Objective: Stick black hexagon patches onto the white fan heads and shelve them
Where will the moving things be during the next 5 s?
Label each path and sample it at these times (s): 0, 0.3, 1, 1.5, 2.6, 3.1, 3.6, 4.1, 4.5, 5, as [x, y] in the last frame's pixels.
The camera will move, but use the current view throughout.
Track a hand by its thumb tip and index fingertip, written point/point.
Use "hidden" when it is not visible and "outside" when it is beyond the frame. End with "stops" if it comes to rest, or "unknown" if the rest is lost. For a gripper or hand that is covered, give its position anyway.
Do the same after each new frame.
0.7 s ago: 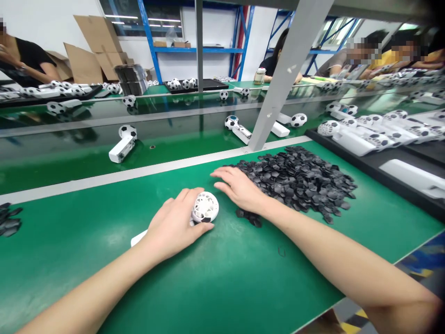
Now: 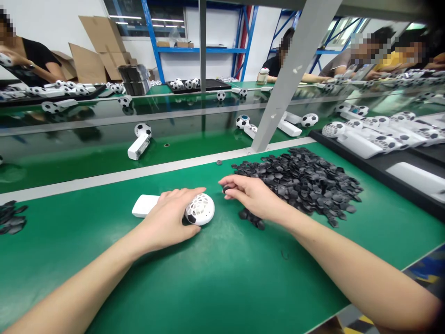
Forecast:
white soccer-ball handheld fan: [191, 209] [192, 208] [192, 208] [193, 207] [193, 209] [193, 203] [195, 203] [194, 202] stops
black hexagon patch: [227, 189] [220, 201] [219, 200] [208, 216] [205, 221] [194, 222] [190, 222] [189, 220] hidden hidden
black hexagon patch: hidden hidden hidden hidden hidden [215, 198] [212, 209] [206, 215] stops
left hand: [196, 223]/[205, 190] [211, 228]/[205, 191] [210, 227]/[205, 192] [216, 224]/[203, 192] [216, 230]/[208, 197] [206, 228]/[209, 196] [200, 230]/[212, 199] [207, 222]/[212, 199] [206, 222]/[210, 193] [211, 223]/[210, 201]
right hand: [227, 190]/[220, 189] [223, 200]/[217, 201] [222, 202]/[213, 203] [212, 215]/[207, 218] [222, 167]/[218, 169] [217, 198]/[213, 195] [215, 209]/[211, 212] [206, 217]/[210, 208] [203, 208]/[213, 205] [228, 186]/[224, 185]

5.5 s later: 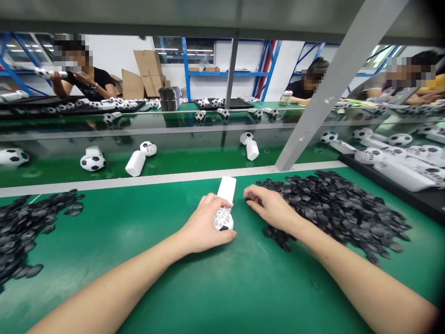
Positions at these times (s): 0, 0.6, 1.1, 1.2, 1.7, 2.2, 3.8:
white soccer-ball handheld fan: [225, 208] [231, 211] [229, 213] [229, 214] [227, 214] [229, 212] [233, 169]
black hexagon patch: [248, 198] [235, 217] [230, 226] [228, 226] [226, 224] hidden hidden
left hand: [233, 234]/[232, 210] [227, 236]/[236, 211] [229, 233]/[236, 210] [230, 232]/[237, 211] [227, 231]/[233, 204] [229, 225]/[229, 203] [202, 182]/[207, 183]
right hand: [250, 202]/[246, 201] [239, 216]/[233, 218] [230, 227]/[232, 229] [229, 227]/[233, 228] [229, 223]/[235, 217] [232, 229]/[231, 204] [242, 178]/[244, 168]

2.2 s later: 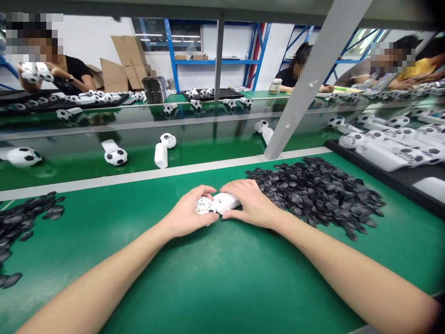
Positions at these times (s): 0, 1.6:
white soccer-ball handheld fan: [217, 203] [221, 160]
left hand: [217, 216]/[217, 194] [189, 175]/[194, 176]
right hand: [221, 220]/[219, 195] [230, 169]/[233, 159]

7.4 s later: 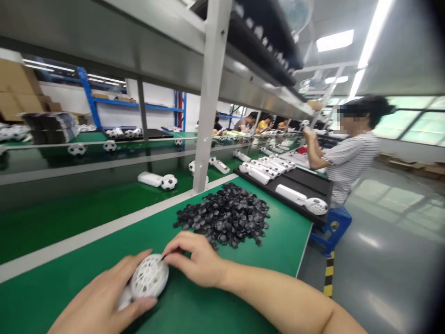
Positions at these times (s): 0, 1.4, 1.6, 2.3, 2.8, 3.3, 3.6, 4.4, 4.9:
white soccer-ball handheld fan: [145, 281] [141, 283] [141, 285] [137, 282] [136, 280] [137, 280] [138, 280] [143, 273] [140, 273]
black hexagon patch: [163, 259] [149, 292] [152, 292] [140, 296] [134, 297] [132, 298] [131, 300] hidden hidden
black hexagon patch: hidden hidden hidden [181, 255] [154, 290] [153, 291] [153, 291] [147, 302] [131, 313]
left hand: [150, 294]/[154, 255] [157, 295]/[160, 255] [155, 298]/[158, 252] [123, 291]/[157, 251] [153, 310]/[156, 250] [162, 296]/[157, 257] [160, 290]/[156, 261] [162, 303]/[164, 261] [154, 298]/[159, 266]
right hand: [166, 257]/[164, 258] [151, 295]/[148, 257] [160, 269]/[156, 250] [179, 259]/[180, 258] [161, 284]/[152, 294] [155, 292]/[152, 257] [155, 292]/[152, 260] [181, 244]/[181, 242] [176, 249]/[170, 247]

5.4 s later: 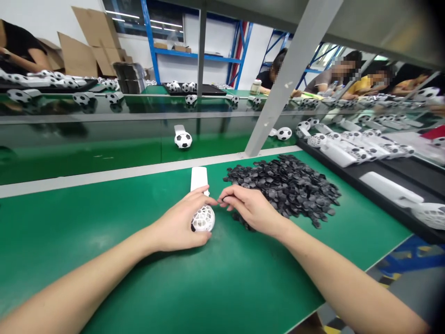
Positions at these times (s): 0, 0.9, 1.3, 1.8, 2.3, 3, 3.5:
black hexagon patch: [222, 200] [209, 225] [209, 225] [207, 223] [205, 225] [191, 226] hidden
black hexagon patch: hidden hidden hidden hidden hidden [214, 214] [207, 221]
left hand: [206, 233]/[218, 208] [211, 232]/[219, 207] [210, 228]/[217, 204] [213, 229]/[216, 202] [209, 229]/[212, 197] [209, 231]/[213, 199] [210, 223]/[213, 198]
right hand: [227, 199]/[220, 202] [211, 228]/[215, 222] [209, 225]/[217, 217] [234, 202]/[232, 200] [237, 204]/[233, 205] [219, 214]/[214, 216] [209, 220]/[209, 223]

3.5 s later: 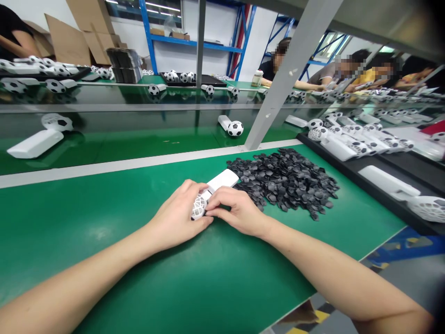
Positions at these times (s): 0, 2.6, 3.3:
left hand: [208, 215]/[211, 190] [210, 223]/[211, 198] [202, 218]/[211, 203]
right hand: [207, 212]/[207, 215] [213, 216]/[208, 215] [214, 206]/[207, 209]

